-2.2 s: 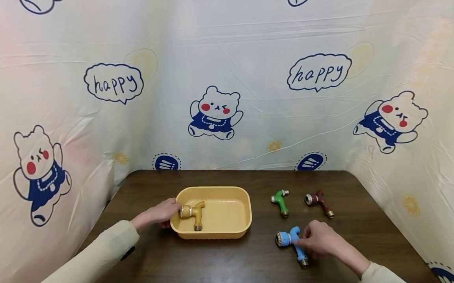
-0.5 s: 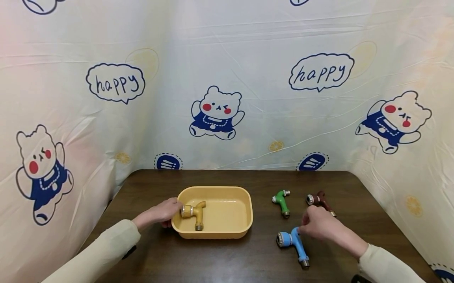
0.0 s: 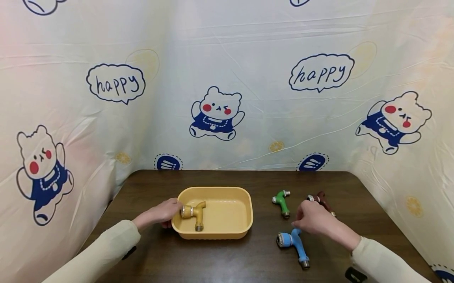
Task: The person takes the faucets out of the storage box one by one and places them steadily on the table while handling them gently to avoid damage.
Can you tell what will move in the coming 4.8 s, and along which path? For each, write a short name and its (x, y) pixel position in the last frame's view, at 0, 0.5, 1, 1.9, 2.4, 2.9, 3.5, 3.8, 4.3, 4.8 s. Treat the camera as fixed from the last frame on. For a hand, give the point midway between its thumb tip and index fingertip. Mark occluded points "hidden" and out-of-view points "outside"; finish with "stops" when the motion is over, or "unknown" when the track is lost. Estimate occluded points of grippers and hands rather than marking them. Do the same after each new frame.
right hand: (289, 228) (282, 223) (277, 220) (263, 213) (255, 210) (246, 207) (239, 206) (236, 206) (229, 205) (220, 209)

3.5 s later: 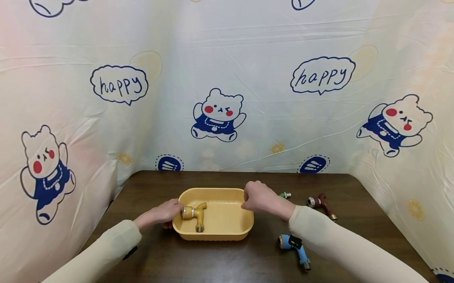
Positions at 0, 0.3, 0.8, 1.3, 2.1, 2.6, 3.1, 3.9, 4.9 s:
right hand: (240, 207) (237, 207) (231, 206) (222, 210) (205, 216) (198, 215) (194, 218) (193, 220) (206, 220)

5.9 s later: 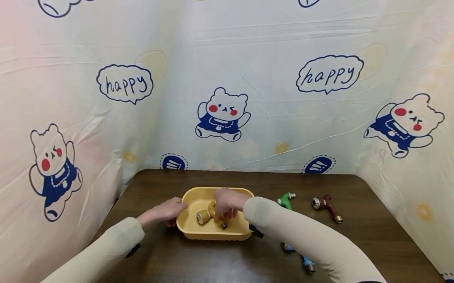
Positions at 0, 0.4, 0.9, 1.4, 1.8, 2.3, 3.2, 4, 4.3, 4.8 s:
yellow faucet: (212, 215) (212, 215) (212, 214) (214, 215) (215, 215) (216, 215) (220, 215) (225, 213) (227, 211) (228, 209)
right hand: (211, 218) (210, 219) (210, 220) (212, 219) (213, 219) (215, 219) (222, 216) (226, 214) stops

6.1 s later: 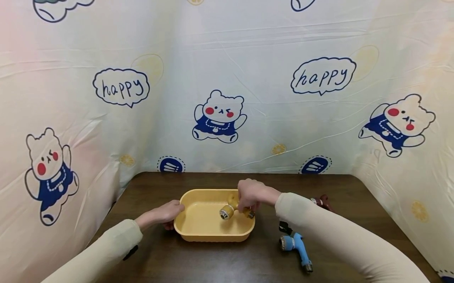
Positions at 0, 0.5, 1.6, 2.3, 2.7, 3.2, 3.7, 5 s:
yellow faucet: (236, 207) (239, 206) (249, 206) (256, 207) (259, 206) (265, 208) (271, 209) (285, 218)
right hand: (237, 209) (240, 209) (252, 211) (257, 212) (260, 213) (265, 214) (271, 215) (285, 225)

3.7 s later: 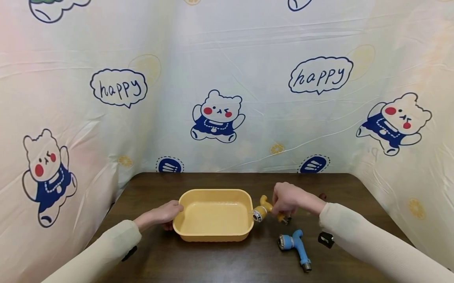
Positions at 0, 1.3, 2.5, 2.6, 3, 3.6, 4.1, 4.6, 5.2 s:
yellow faucet: (270, 208) (283, 217) (297, 223) (298, 223) (307, 225) (313, 228) (319, 230) (324, 231) (334, 236)
right hand: (269, 215) (283, 224) (298, 230) (299, 231) (308, 236) (315, 238) (319, 239) (327, 242) (337, 247)

